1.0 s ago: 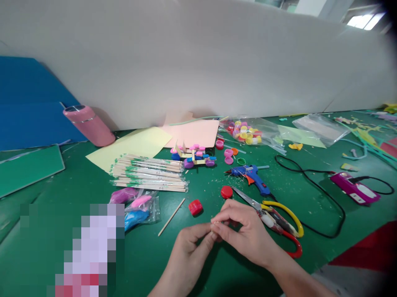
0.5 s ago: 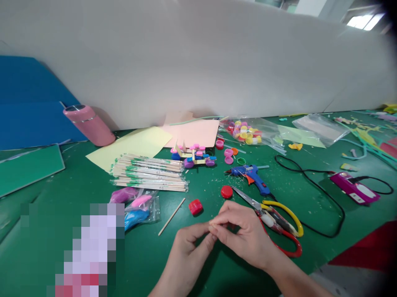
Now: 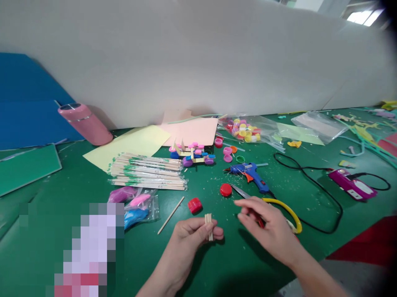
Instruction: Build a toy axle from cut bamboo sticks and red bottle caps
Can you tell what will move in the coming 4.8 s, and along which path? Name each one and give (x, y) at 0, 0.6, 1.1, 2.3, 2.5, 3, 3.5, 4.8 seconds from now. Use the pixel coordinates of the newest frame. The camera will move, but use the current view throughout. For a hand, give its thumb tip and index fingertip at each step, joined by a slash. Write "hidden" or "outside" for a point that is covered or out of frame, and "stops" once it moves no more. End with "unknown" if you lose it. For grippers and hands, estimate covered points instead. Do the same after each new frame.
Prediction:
red and yellow handled scissors: (268, 213) (267, 215) (271, 234) (228, 240) (242, 235) (252, 244) (251, 245) (253, 247)
short bamboo stick: (208, 226) (209, 228) (211, 231) (194, 206) (196, 223) (203, 235) (203, 236) (205, 239)
left hand: (215, 222)/(221, 229) (214, 221)/(219, 227) (217, 225)/(223, 231) (194, 214)/(201, 210) (203, 222)/(211, 232) (209, 241)/(217, 252) (210, 242)/(217, 252) (210, 245)/(217, 262)
right hand: (242, 217)/(236, 207) (284, 230)/(274, 208) (271, 241)/(263, 219) (222, 264)/(224, 227) (239, 255)/(237, 228) (254, 262)/(251, 241) stops

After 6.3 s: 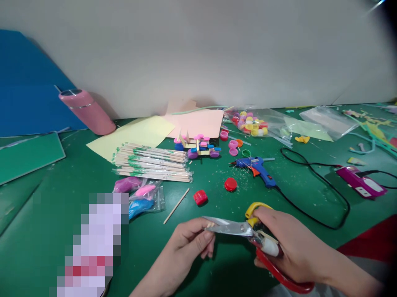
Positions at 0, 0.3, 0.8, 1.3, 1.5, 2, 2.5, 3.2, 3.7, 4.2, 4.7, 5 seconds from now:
red and yellow handled scissors: (261, 238) (255, 238) (248, 237) (245, 238) (245, 238) (246, 238) (246, 243) (247, 244) (251, 231) (247, 239) stops
short bamboo stick: (210, 227) (205, 223) (196, 222) (195, 222) (194, 222) (195, 222) (195, 226) (195, 227) (205, 221) (194, 221) stops
left hand: (215, 232)/(219, 247) (209, 225)/(213, 239) (204, 223)/(209, 230) (204, 226)/(208, 228) (203, 225)/(206, 226) (203, 226)/(207, 228) (206, 230)/(210, 234) (208, 230)/(212, 234) (204, 222)/(207, 232) (203, 224)/(206, 225) (205, 223)/(206, 224) (202, 224)/(205, 225)
right hand: (258, 255)/(259, 237) (253, 254)/(254, 234) (243, 257)/(244, 231) (240, 256)/(243, 235) (240, 257)/(243, 236) (240, 256)/(244, 236) (239, 259)/(245, 243) (243, 252)/(247, 244) (242, 246)/(250, 234) (241, 257)/(248, 239) (238, 257)/(246, 240) (238, 258)/(247, 241)

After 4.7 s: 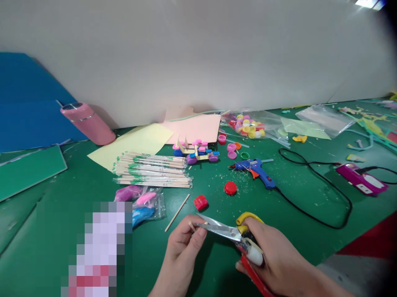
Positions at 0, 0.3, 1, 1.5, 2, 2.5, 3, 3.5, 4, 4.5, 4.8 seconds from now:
red and yellow handled scissors: (247, 243) (246, 243) (249, 241) (270, 230) (262, 228) (262, 230) (260, 231) (256, 231) (254, 227) stops
short bamboo stick: (194, 227) (194, 227) (200, 230) (228, 213) (216, 216) (214, 216) (209, 215) (205, 214) stops
left hand: (206, 229)/(207, 230) (203, 230)/(206, 231) (209, 232)/(212, 239) (226, 209)/(230, 217) (221, 217)/(226, 222) (220, 217)/(225, 223) (218, 216)/(224, 223) (214, 215)/(220, 222) (214, 217)/(219, 221) (215, 215)/(220, 221) (213, 215)/(219, 217)
right hand: (241, 262)/(248, 244) (241, 264)/(249, 246) (241, 250)/(248, 241) (262, 246)/(266, 228) (258, 244)/(261, 225) (256, 247)/(261, 229) (254, 247)/(259, 233) (250, 247)/(256, 232) (251, 244)/(254, 225) stops

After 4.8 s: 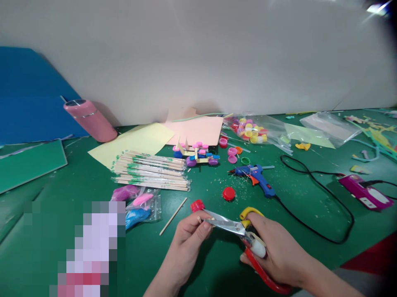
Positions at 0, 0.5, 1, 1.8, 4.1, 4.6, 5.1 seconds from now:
red and yellow handled scissors: (251, 238) (251, 238) (252, 237) (250, 238) (275, 232) stops
short bamboo stick: (202, 219) (201, 220) (200, 219) (200, 220) (207, 212) (205, 210) (198, 207)
left hand: (209, 223)/(215, 225) (210, 224)/(215, 228) (207, 221)/(213, 225) (208, 222)/(214, 224) (210, 214)/(215, 220) (209, 213)/(214, 219) (202, 207)/(203, 212)

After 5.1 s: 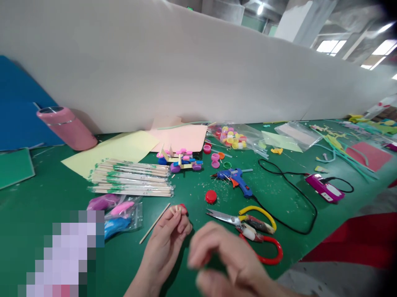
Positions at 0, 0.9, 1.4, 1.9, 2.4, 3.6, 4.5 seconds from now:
red and yellow handled scissors: (247, 228) (253, 219) stops
short bamboo stick: (177, 210) (180, 212) (192, 219) (191, 217) (180, 225) (189, 227) (188, 225)
short bamboo stick: hidden hidden hidden hidden (185, 226) (192, 229) (195, 233)
short bamboo stick: hidden hidden hidden hidden (187, 228) (194, 230) (206, 239)
left hand: (182, 210)/(182, 215) (187, 214)/(191, 209) (200, 220)/(204, 234) (192, 220)/(197, 233) (184, 220)/(190, 227) (194, 223)/(200, 230) (190, 219)/(196, 226)

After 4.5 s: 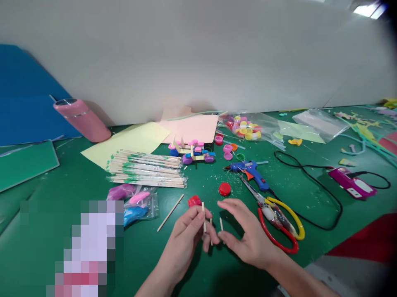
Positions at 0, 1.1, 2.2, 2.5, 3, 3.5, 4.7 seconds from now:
blue hot glue gun: (250, 171) (250, 171) (249, 170) (268, 161) (312, 148) (258, 198) (254, 208)
left hand: (206, 211)/(213, 219) (212, 219)/(209, 227) (207, 215)/(203, 223) (207, 214)/(203, 222) (206, 214)/(203, 223) (206, 217)/(204, 224) (206, 217)/(202, 225)
right hand: (219, 239)/(216, 207) (209, 242)/(204, 206) (257, 181)/(257, 180) (269, 178)/(271, 176) (305, 165)/(305, 164) (260, 218)/(264, 222) (259, 226)/(253, 227)

